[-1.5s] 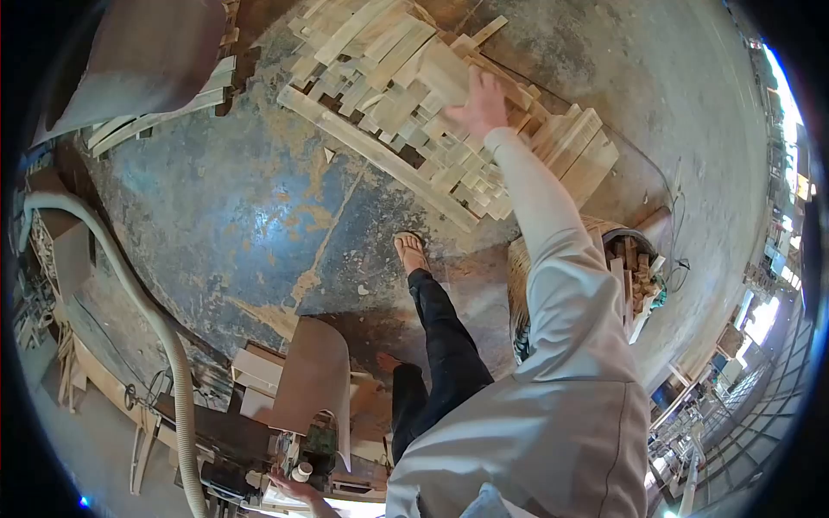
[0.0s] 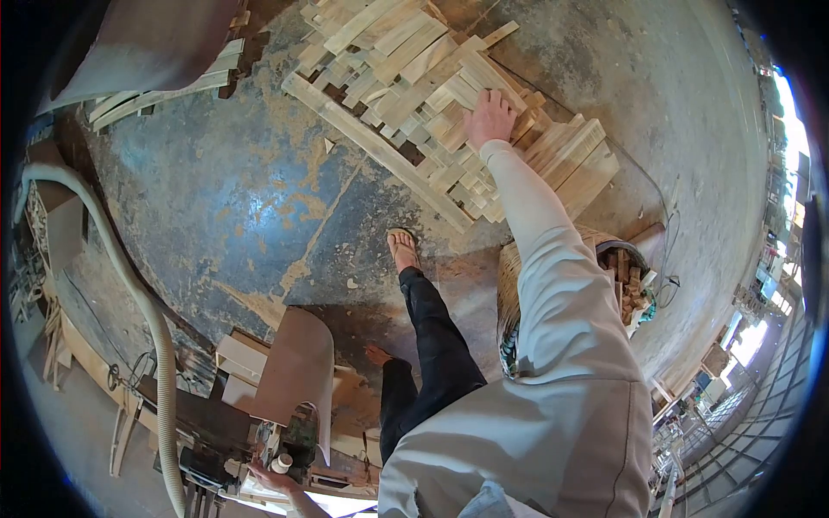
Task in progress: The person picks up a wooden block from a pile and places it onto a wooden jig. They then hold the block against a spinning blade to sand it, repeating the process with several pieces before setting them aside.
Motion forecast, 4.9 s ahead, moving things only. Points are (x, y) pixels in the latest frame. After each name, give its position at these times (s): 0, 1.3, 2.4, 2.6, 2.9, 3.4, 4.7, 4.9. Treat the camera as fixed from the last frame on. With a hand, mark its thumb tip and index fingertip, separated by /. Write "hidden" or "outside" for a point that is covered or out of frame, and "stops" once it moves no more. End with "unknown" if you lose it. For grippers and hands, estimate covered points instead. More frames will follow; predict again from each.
bunch of short wooden blocks: (474, 91) (469, 91) (453, 114) (454, 110) (452, 107) (460, 101) (290, 419) (258, 459)
left hand: (247, 464)/(250, 457) (247, 464)/(250, 459) (247, 468)/(251, 459) (247, 469)/(252, 460) (247, 470)/(251, 458) (248, 468)/(252, 459) (275, 485)/(253, 466) outside/(259, 507)
right hand: (467, 111)/(483, 95) (480, 91)/(497, 69) (451, 137)/(447, 94) (450, 130)/(451, 86) (451, 134)/(452, 86) (453, 124)/(467, 70) (270, 473)/(251, 437) (265, 514)/(254, 495)

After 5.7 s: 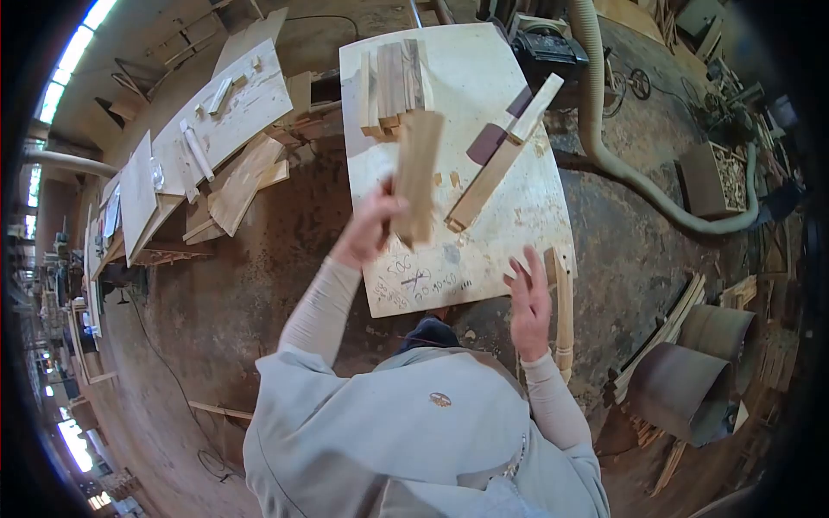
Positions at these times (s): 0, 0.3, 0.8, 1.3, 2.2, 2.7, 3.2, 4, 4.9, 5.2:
bunch of short wooden blocks: (417, 175) (372, 59) (374, 66) (404, 62) stops
short wooden block: hidden hidden hidden (393, 77) (510, 107) (515, 79) (523, 95) (527, 91) stops
plywood sliding jig table with fence and handle: (460, 175) (460, 175) (460, 175) (468, 171) (461, 168) (461, 163) (465, 163) (473, 159) (472, 147) (470, 149)
left hand: (406, 204)/(419, 174) (385, 68)/(367, 68) (374, 64)/(363, 67) (403, 74)/(420, 76) (496, 112)/(507, 89) (519, 95)/(504, 84) (524, 102)/(517, 93) (525, 99)/(517, 89) (533, 95)/(524, 84) (533, 98)/(523, 90)
right hand: (514, 281)/(527, 249) (562, 300)/(570, 280) (599, 327)/(605, 308) (568, 321)/(587, 303) (554, 310)/(572, 299) (554, 311)/(572, 302) (557, 309)/(572, 302) (558, 305)/(564, 312) (550, 297)/(555, 303) (551, 299)/(554, 307)

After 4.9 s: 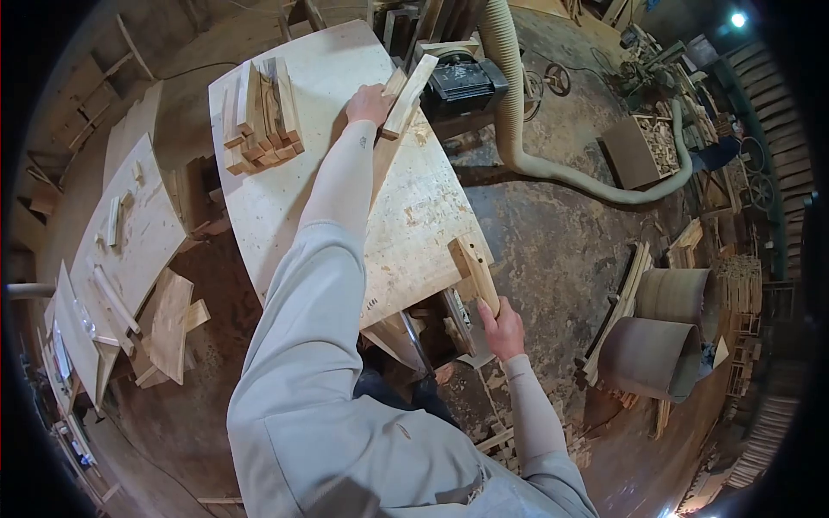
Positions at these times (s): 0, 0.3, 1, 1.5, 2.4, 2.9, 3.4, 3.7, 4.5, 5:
short wooden block: (389, 91) (391, 93) (386, 111) (393, 99) (392, 89) (391, 92) (390, 104) (398, 93) (400, 82) (394, 84)
left hand: (394, 95)/(383, 90) (394, 98)/(384, 95) (382, 115)/(373, 113) (391, 98)/(383, 98) (395, 88)/(386, 88) (389, 96)/(383, 83) (387, 102)/(380, 103) (395, 89)/(389, 91) (399, 81)/(392, 84) (398, 82)/(392, 83)

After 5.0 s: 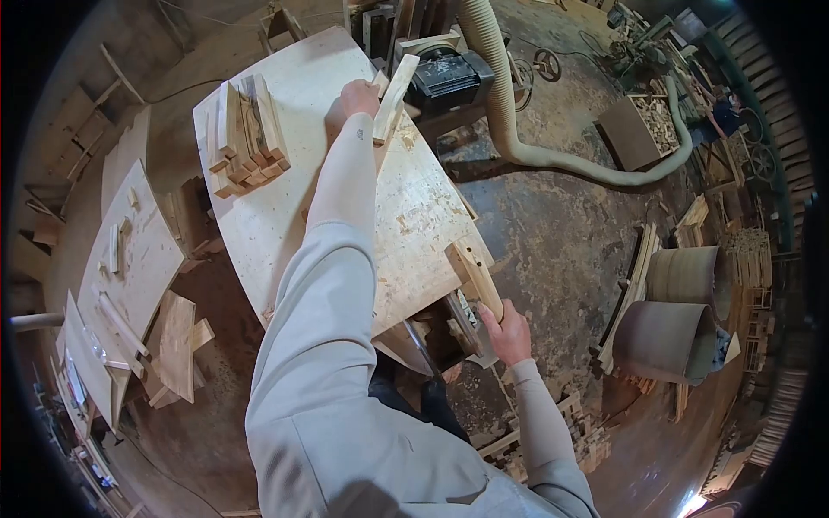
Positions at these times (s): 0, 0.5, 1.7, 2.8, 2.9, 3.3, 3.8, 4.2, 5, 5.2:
short wooden block: (376, 88) (367, 88) (381, 98) (331, 155) (270, 119) stops
short wooden block: (214, 135) (214, 135) (214, 135) (214, 135) (214, 135) (216, 124) (363, 106) (369, 107) stops
left hand: (379, 86)/(372, 88) (368, 88)/(362, 83) (379, 93)/(376, 99) (339, 138)/(330, 133) (307, 135)/(295, 123) (234, 122)/(218, 125) (357, 109)/(351, 102) (367, 111)/(360, 107) stops

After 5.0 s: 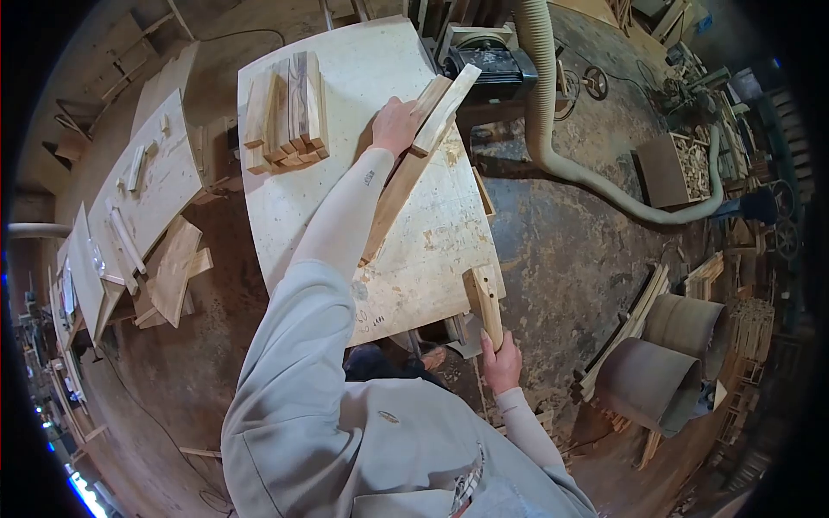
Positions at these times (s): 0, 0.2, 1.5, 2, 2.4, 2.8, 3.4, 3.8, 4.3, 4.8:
plywood sliding jig table with fence and handle: (370, 180) (368, 180) (364, 185) (367, 183) (367, 181) (367, 178) (369, 188) (370, 190) (379, 196) (367, 190)

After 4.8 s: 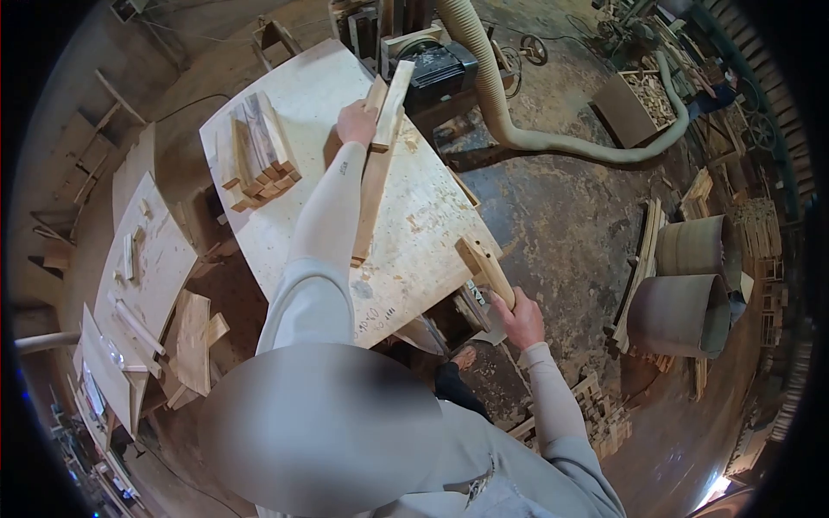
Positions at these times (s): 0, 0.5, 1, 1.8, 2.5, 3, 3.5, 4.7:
left hand: (373, 107)/(366, 104) (368, 118)/(359, 118) (376, 106)/(370, 110) (377, 98)/(370, 103) (368, 95)/(362, 91) (375, 104)/(369, 109) (380, 95)/(376, 99) (378, 82)/(373, 86)

